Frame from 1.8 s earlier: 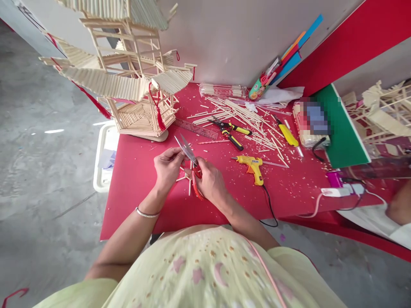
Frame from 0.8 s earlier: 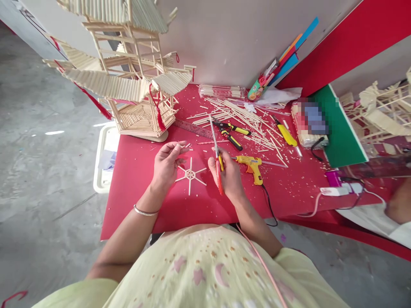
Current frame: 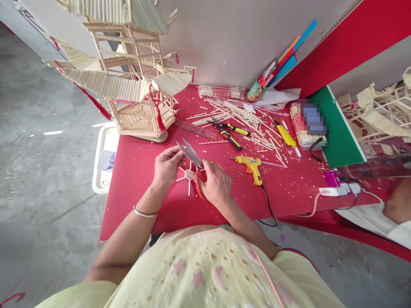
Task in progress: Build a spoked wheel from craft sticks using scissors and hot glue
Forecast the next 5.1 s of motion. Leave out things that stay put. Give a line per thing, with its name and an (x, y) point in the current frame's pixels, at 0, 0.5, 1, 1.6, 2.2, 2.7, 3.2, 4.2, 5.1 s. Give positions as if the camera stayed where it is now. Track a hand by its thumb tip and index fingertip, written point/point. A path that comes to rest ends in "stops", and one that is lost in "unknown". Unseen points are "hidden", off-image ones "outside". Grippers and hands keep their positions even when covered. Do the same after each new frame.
scissors with red and yellow handles: (199, 166) (198, 167) (195, 165) (200, 167) (200, 168) (200, 165) (208, 155) (244, 203) (240, 197)
short wooden stick piece: (183, 151) (183, 152) (183, 152) (186, 156) (184, 153) (186, 151) (194, 144) (190, 150) hidden
left hand: (187, 152)/(184, 149) (188, 152)/(186, 150) (186, 152)/(185, 150) (187, 153)/(187, 154) (189, 153)/(188, 153) (190, 151)/(190, 152) (199, 141)/(196, 142) (194, 157)/(190, 156) (182, 162)/(185, 163)
right hand: (192, 174)/(201, 160) (191, 173)/(200, 160) (190, 172)/(198, 161) (192, 173)/(197, 166) (192, 173)/(200, 162) (193, 170)/(201, 160) (200, 161)/(207, 151) (247, 192)/(246, 180) (255, 180)/(257, 170)

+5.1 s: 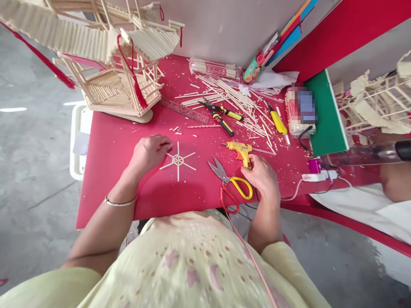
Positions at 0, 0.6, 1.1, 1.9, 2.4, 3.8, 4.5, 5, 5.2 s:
yellow hot glue gun: (242, 151) (270, 177) (227, 156) (205, 144) (199, 144) stops
left hand: (169, 146)/(172, 147) (166, 155)/(169, 155) (166, 149)/(168, 148) (176, 140)/(175, 142) (175, 143)/(174, 146) stops
right hand: (245, 166)/(248, 156) (262, 192)/(264, 189) (220, 167)/(226, 166) (201, 152)/(210, 148) (198, 152)/(205, 148) (199, 154)/(204, 151) stops

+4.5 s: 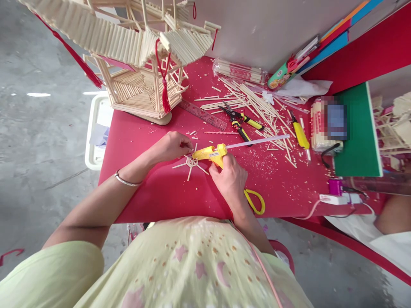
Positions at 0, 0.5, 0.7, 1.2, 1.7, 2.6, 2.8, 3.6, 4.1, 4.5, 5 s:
yellow hot glue gun: (214, 154) (214, 154) (214, 154) (214, 154) (221, 154) (222, 154) (227, 154) (262, 163) stops
right hand: (216, 164)/(220, 160) (217, 164)/(221, 162) (216, 164)/(221, 161) (217, 164)/(221, 161) (222, 164)/(226, 161) (221, 162)/(225, 160) (219, 163)/(230, 162) (206, 177)/(205, 172) stops

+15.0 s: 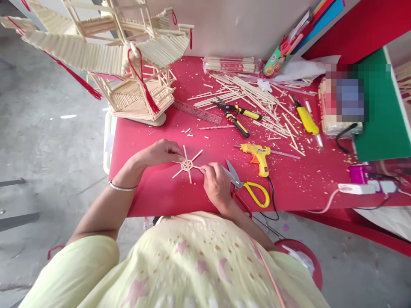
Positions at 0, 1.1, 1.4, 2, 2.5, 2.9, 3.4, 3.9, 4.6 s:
six-spoked craft stick wheel: (187, 165) (183, 168) (184, 168) (185, 166) (186, 164) (185, 165) (185, 165) (185, 166) (180, 173)
left hand: (184, 160)/(183, 160) (181, 165)/(181, 165) (181, 165)/(181, 165) (177, 166)/(177, 163) (178, 165)/(184, 162) (182, 161)/(183, 165) (183, 162)/(183, 163) (183, 162)/(182, 164) (178, 161)/(176, 162)

